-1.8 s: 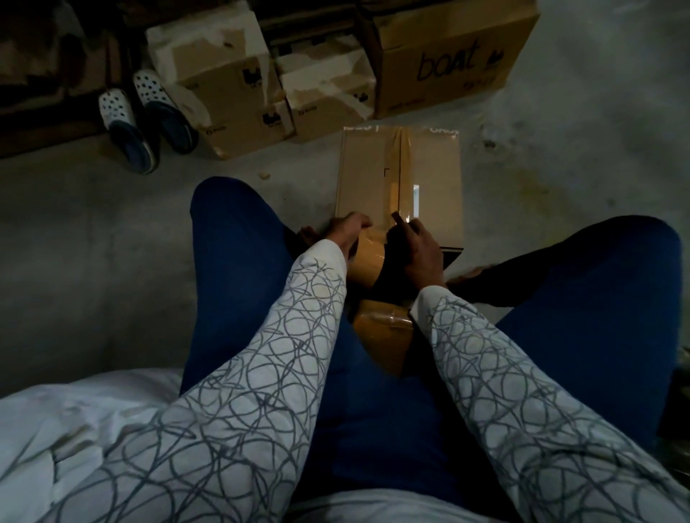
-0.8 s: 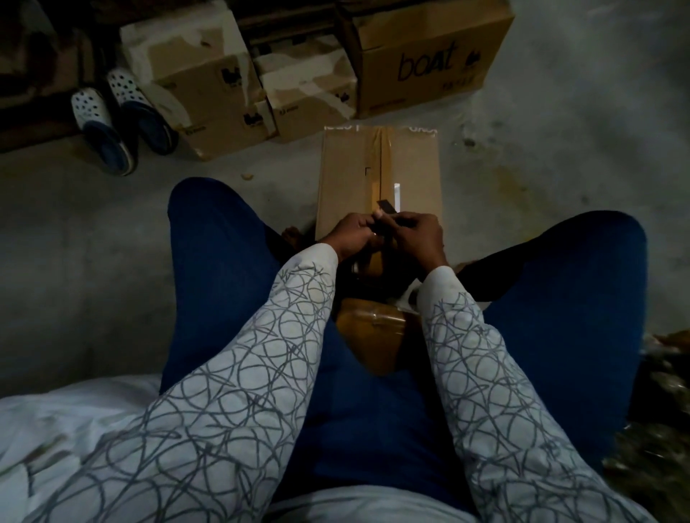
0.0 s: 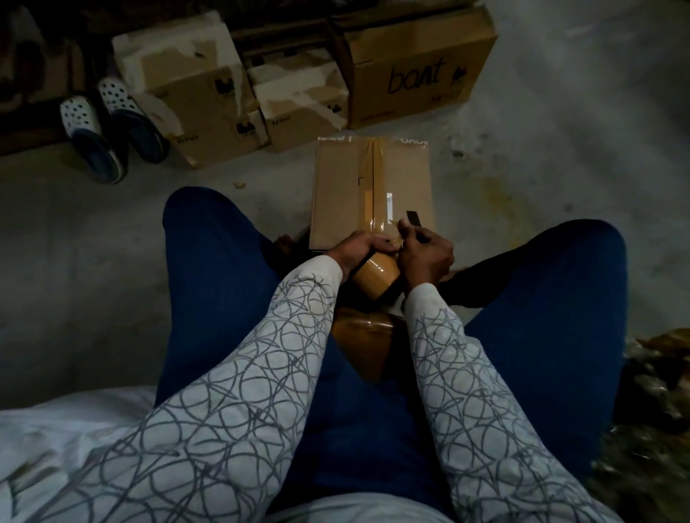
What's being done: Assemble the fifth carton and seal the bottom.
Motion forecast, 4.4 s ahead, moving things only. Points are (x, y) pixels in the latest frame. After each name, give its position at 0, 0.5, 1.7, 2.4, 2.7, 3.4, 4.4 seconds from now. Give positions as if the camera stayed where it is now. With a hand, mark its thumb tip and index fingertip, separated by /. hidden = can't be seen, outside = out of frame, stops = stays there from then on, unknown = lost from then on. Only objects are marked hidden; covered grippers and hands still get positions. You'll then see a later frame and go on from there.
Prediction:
small brown cardboard carton: (373, 205) (373, 209) (373, 223) (372, 231) (371, 227) (388, 202) (388, 163)
brown packing tape roll: (376, 275) (309, 237) (306, 218) (309, 278) (307, 282) (303, 257) (364, 241)
small cutter blade: (416, 224) (445, 221) (456, 195) (440, 258) (447, 249) (469, 212) (406, 192)
left hand: (394, 248)/(404, 248) (309, 205)/(314, 211) (294, 188)/(308, 183) (332, 269)/(303, 253) (312, 259)/(295, 242) (337, 224)/(310, 229) (374, 234)/(369, 238)
right hand: (404, 219)/(404, 224) (438, 234)/(428, 218) (448, 203)/(434, 201) (414, 278)/(428, 278) (417, 268)/(431, 269) (431, 228)/(447, 238) (383, 214)/(398, 207)

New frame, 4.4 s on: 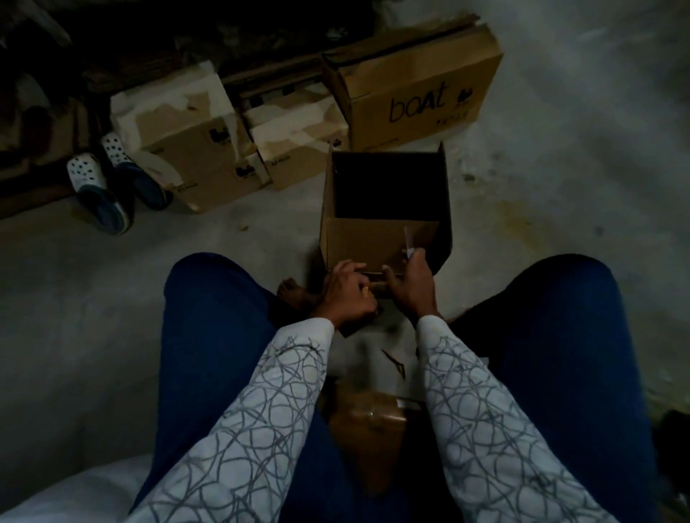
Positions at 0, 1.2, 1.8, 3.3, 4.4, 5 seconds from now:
small brown cardboard carton: (387, 216) (390, 224) (380, 215) (382, 233) (362, 218) (329, 170)
brown packing tape roll: (364, 305) (376, 297) (365, 243) (361, 292) (330, 278) (303, 234)
small cutter blade: (410, 244) (377, 209) (448, 195) (427, 277) (394, 244) (315, 185)
left hand: (375, 298)/(371, 299) (382, 287)/(376, 287) (379, 247)/(370, 234) (370, 278)/(362, 277) (326, 272)/(325, 276) (300, 221)/(300, 226)
right hand: (385, 269)/(401, 261) (366, 232)/(383, 206) (430, 219)/(451, 208) (404, 291)/(418, 291) (358, 260)/(389, 262) (292, 199)/(315, 194)

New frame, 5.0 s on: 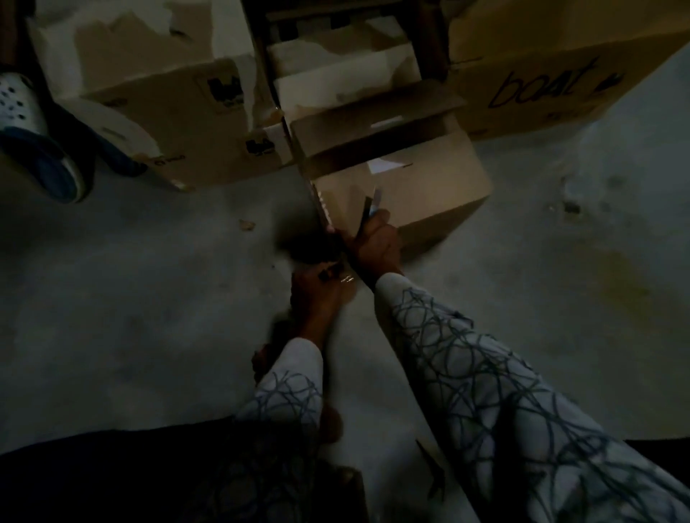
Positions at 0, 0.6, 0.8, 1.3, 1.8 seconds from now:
brown packing tape roll: (340, 284) (442, 387) (486, 440) (505, 483) (476, 499)
small cutter blade: (372, 207) (500, 368) (538, 408) (536, 454) (519, 475)
left hand: (339, 265)/(336, 267) (429, 362)/(429, 355) (468, 431)/(443, 415) (469, 497)/(426, 474) outside/(387, 433)
right hand: (332, 225)/(367, 218) (438, 389)/(480, 399) (487, 454)/(531, 448) (511, 522)/(534, 466) outside/(520, 496)

